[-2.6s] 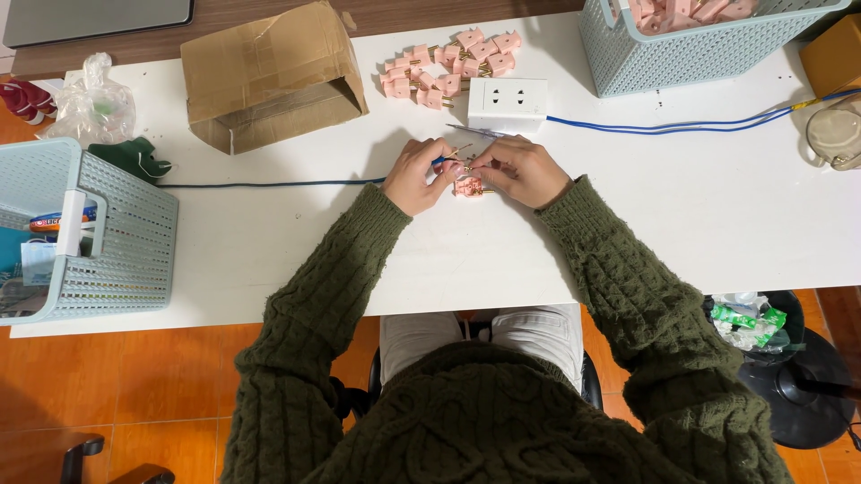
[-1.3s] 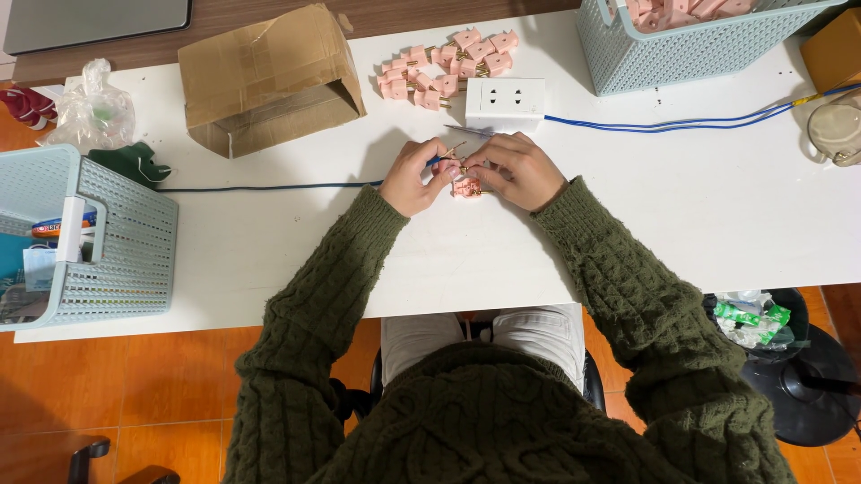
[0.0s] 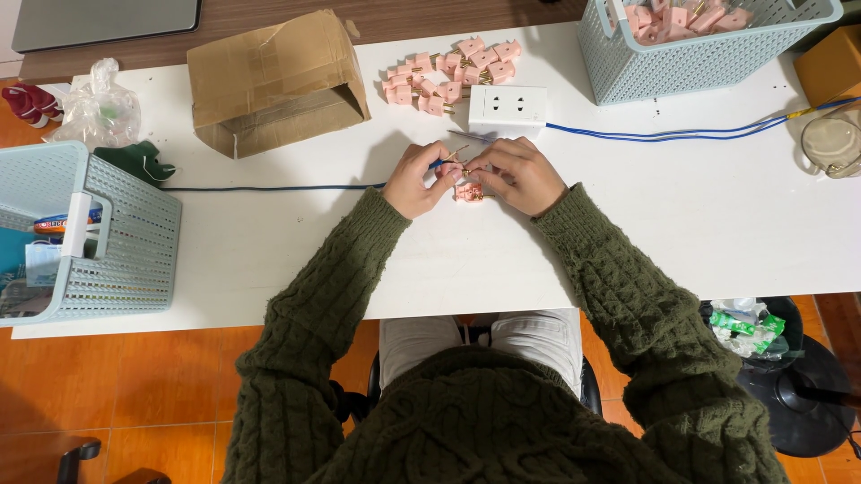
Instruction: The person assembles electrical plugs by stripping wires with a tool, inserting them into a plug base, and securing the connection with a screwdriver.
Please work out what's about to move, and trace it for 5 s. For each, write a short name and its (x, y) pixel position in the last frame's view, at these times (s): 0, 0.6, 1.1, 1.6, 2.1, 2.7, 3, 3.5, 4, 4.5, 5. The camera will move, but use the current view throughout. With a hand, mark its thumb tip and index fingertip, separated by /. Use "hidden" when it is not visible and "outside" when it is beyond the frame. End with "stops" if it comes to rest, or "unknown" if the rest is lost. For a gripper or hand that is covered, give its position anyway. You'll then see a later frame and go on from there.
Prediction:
left hand: (461, 171)/(444, 177) (460, 170)/(442, 174) (457, 168)/(438, 172) (456, 168)/(437, 169) (455, 166)/(444, 178) (459, 168)/(463, 156) (464, 172)/(466, 162) (461, 174)/(453, 168) stops
right hand: (471, 174)/(470, 167) (471, 174)/(470, 168) (467, 174)/(469, 165) (474, 163)/(476, 156) (478, 159)/(482, 153) (471, 169)/(474, 162) (470, 172)/(476, 167) (470, 180)/(477, 172) (467, 172)/(470, 167) stops

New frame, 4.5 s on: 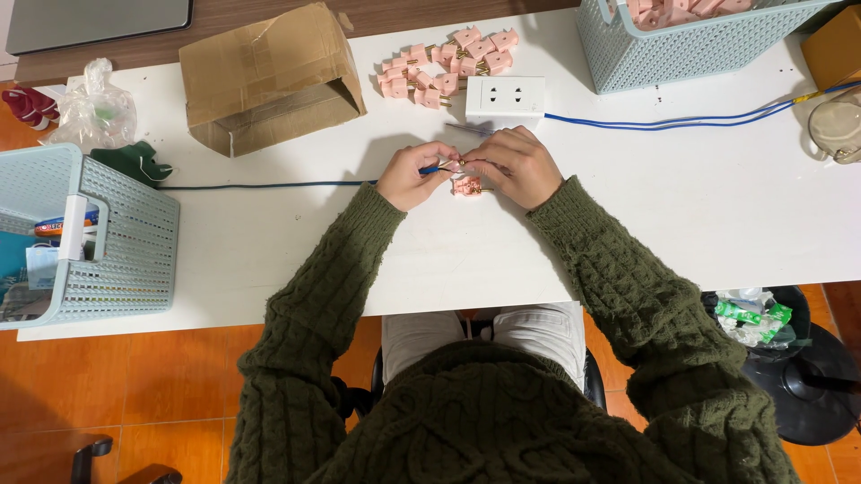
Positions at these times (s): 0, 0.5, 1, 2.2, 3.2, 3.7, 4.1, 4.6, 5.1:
brass plug pin: (463, 161) (463, 162) (478, 143) (470, 157) (476, 175) stops
left hand: (457, 166)/(460, 162) (458, 168)/(458, 163) (448, 152)/(448, 162) (457, 160)/(451, 170) (459, 207)/(460, 170) (456, 203)/(464, 183) (451, 188)/(459, 184) (457, 195)/(466, 183) (460, 200)/(471, 181)
right hand: (464, 164)/(466, 160) (464, 166)/(466, 158) (478, 146)/(481, 138) (470, 160)/(472, 152) (478, 176)/(481, 176) (480, 184)/(482, 183) stops

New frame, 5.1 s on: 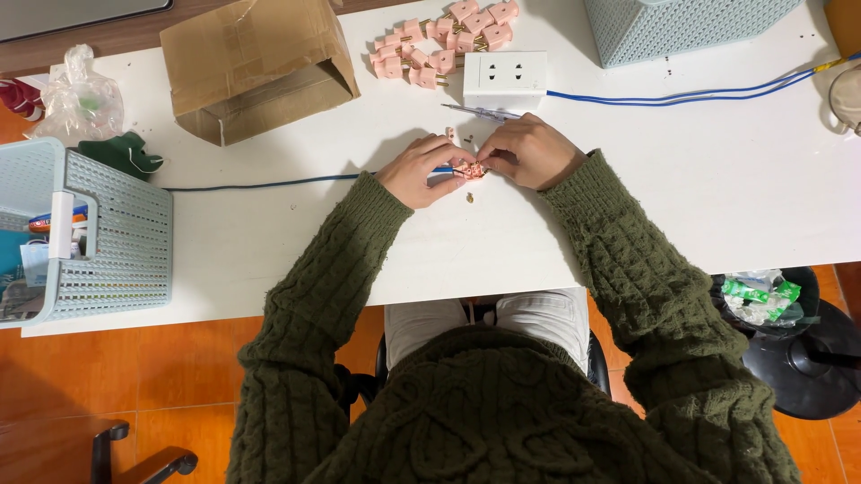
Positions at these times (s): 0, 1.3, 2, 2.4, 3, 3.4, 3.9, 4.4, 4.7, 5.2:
clear-handled tester screwdriver: (488, 113) (488, 113) (488, 113) (488, 113) (488, 113) (488, 113) (488, 113) (492, 119) (495, 118) (529, 101)
right hand: (484, 164)/(481, 162) (485, 166)/(487, 166) (487, 167)/(487, 166) (489, 167)/(489, 166) (490, 168)/(485, 169) (491, 168)/(490, 169) (495, 154)/(490, 151) (515, 124)/(520, 109) (509, 122)/(513, 113) (548, 91)/(545, 71)

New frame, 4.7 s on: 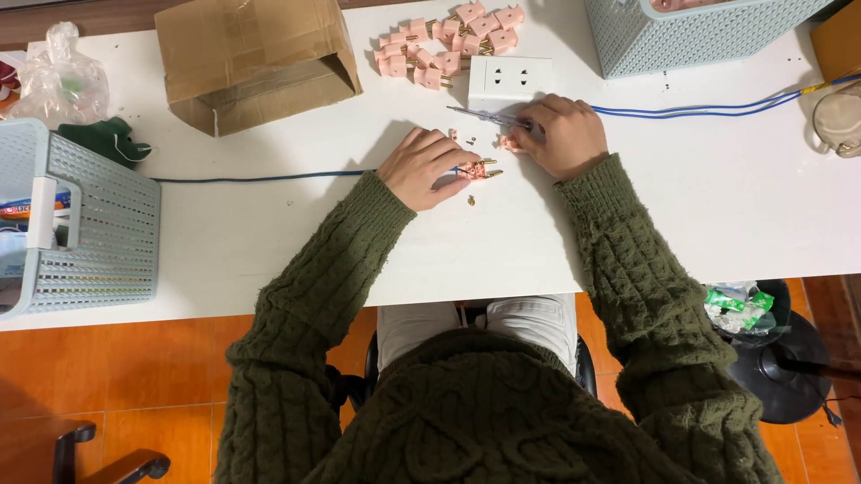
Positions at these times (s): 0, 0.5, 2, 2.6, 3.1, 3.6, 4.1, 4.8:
clear-handled tester screwdriver: (499, 118) (541, 102) (486, 140) stops
left hand: (469, 178)/(476, 161) (472, 180)/(470, 165) (471, 182)/(464, 177) stops
right hand: (512, 123)/(516, 114) (559, 92)/(555, 73) (482, 136)/(475, 110) (483, 138)/(483, 111) (476, 144)/(475, 109) (482, 139)/(473, 105) (486, 135)/(475, 107) (490, 136)/(478, 108)

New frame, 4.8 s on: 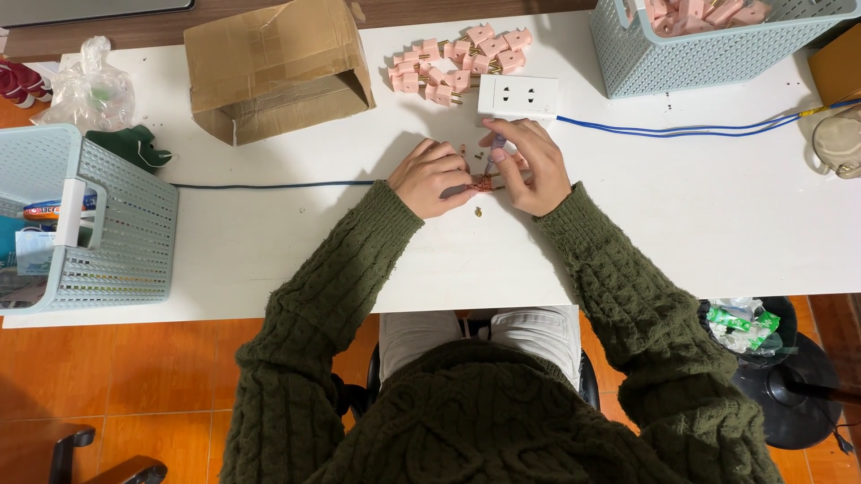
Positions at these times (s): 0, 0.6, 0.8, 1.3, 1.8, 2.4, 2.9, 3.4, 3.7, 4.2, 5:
clear-handled tester screwdriver: (494, 149) (492, 150) (492, 151) (492, 150) (492, 154) (536, 149) (521, 185) (493, 209) (513, 184) (513, 183) (506, 184)
small brass terminal screw: (478, 211) (478, 211) (478, 211) (478, 211) (478, 211) (478, 211) (478, 211) (478, 219) (488, 189) (490, 183) hidden
right hand: (495, 150)/(484, 122) (482, 154)/(483, 121) (487, 149)/(482, 119) (490, 146)/(483, 117) (481, 157)/(483, 132) (512, 152)/(524, 117) (508, 198)/(504, 196) (478, 225)/(474, 221) (488, 195)/(489, 190) (496, 190)/(488, 183) (483, 197)/(488, 187)

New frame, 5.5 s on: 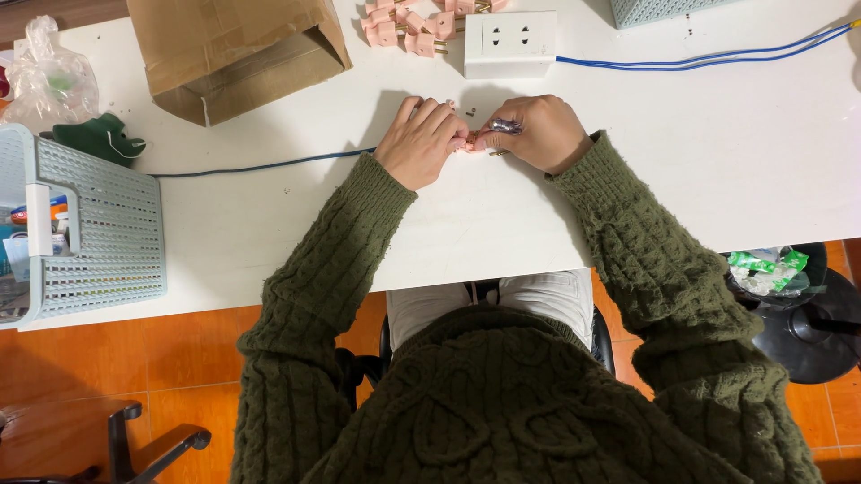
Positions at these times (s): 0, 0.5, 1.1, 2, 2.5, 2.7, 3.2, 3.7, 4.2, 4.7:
brass plug pin: (498, 153) (498, 153) (498, 153) (481, 141) (479, 142) (478, 141) (477, 142) (490, 148) (486, 138) (483, 137)
right hand: (473, 141)/(487, 135) (473, 134)/(495, 130) (465, 143)/(486, 134) (484, 143)/(493, 132) (483, 144)/(495, 136) (478, 146)/(490, 141) (481, 147)/(491, 133) (492, 150)/(502, 128) (490, 141)/(502, 130) (488, 142)/(497, 133)

